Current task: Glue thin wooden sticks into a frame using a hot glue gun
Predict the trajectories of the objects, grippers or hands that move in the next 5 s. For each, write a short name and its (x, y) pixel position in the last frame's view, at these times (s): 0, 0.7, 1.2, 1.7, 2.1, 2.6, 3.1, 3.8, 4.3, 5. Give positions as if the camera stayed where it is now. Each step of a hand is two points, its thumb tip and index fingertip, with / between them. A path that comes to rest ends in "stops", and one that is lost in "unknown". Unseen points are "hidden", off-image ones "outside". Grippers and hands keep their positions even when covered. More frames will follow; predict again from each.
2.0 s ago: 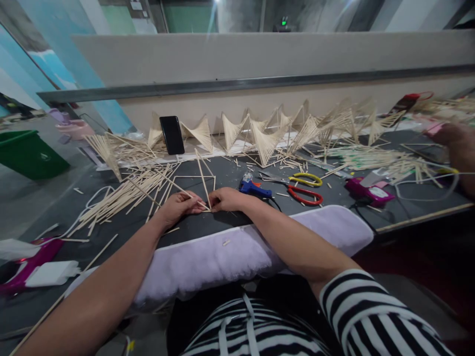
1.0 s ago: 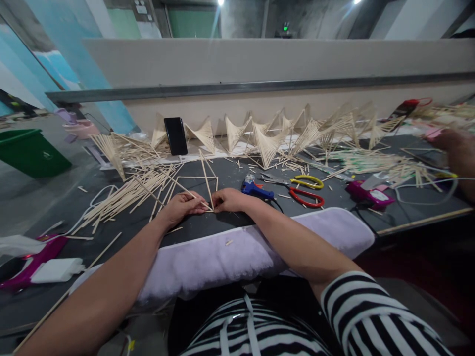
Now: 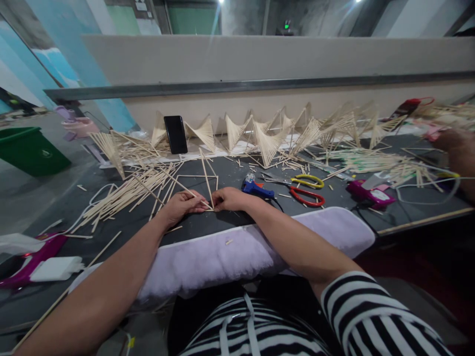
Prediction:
square wooden stick frame: (196, 190) (196, 190) (196, 190) (196, 190) (196, 190) (195, 190) (194, 191) (185, 193) stops
left hand: (202, 199)/(204, 200) (202, 199)/(203, 200) (202, 199)/(203, 200) (202, 199)/(203, 200) (202, 199)/(204, 200) (201, 199)/(203, 200) (201, 199)/(202, 200) (199, 199)/(202, 202) (199, 201)/(201, 202) (135, 199)/(137, 201)
right hand: (216, 211)/(214, 207) (216, 211)/(214, 207) (216, 211)/(214, 207) (216, 211)/(214, 208) (216, 211)/(214, 207) (216, 211)/(214, 207) (216, 212)/(214, 208) (186, 187)/(182, 184) (175, 185)/(177, 188) (177, 183)/(177, 187)

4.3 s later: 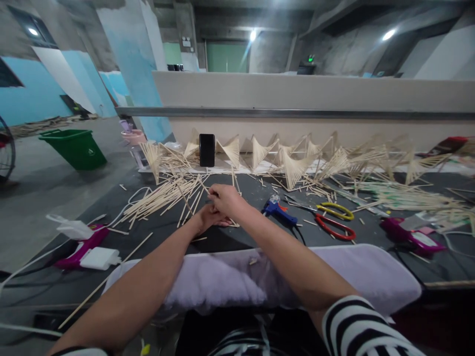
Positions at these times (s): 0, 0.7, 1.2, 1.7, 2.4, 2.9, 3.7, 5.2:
thin wooden stick: (219, 205) (221, 202) (220, 203) (222, 203) (223, 202) (222, 201) (231, 197) (225, 201)
left hand: (230, 214)/(229, 215) (181, 205)/(181, 207) (189, 185)/(189, 182) (190, 185)/(195, 179) (191, 221)/(199, 214) (198, 224)/(197, 223) (202, 200)/(208, 195) (211, 189)/(216, 183)
right hand: (210, 196)/(210, 199) (212, 194)/(212, 198) (213, 196)/(212, 199) (215, 195)/(214, 198) (220, 200)/(218, 200) (232, 212)/(229, 213) (244, 215)/(239, 214) (239, 215)/(234, 214)

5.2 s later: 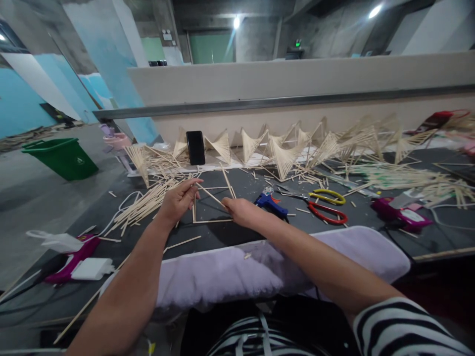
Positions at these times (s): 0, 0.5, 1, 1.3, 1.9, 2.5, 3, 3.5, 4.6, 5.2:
left hand: (197, 189)/(203, 182) (197, 188)/(201, 186) (197, 187)/(201, 186) (198, 187)/(202, 187) (197, 187)/(201, 186) (199, 191)/(203, 191) (200, 190)/(204, 192) (201, 188)/(205, 188) stops
right hand: (231, 212)/(226, 211) (231, 211)/(226, 211) (255, 204)/(249, 205) (245, 215)/(242, 216) (222, 231)/(214, 230) (217, 224)/(213, 224) (209, 225)/(206, 222) (216, 200)/(208, 195) (218, 199)/(210, 198) (254, 197)/(251, 199)

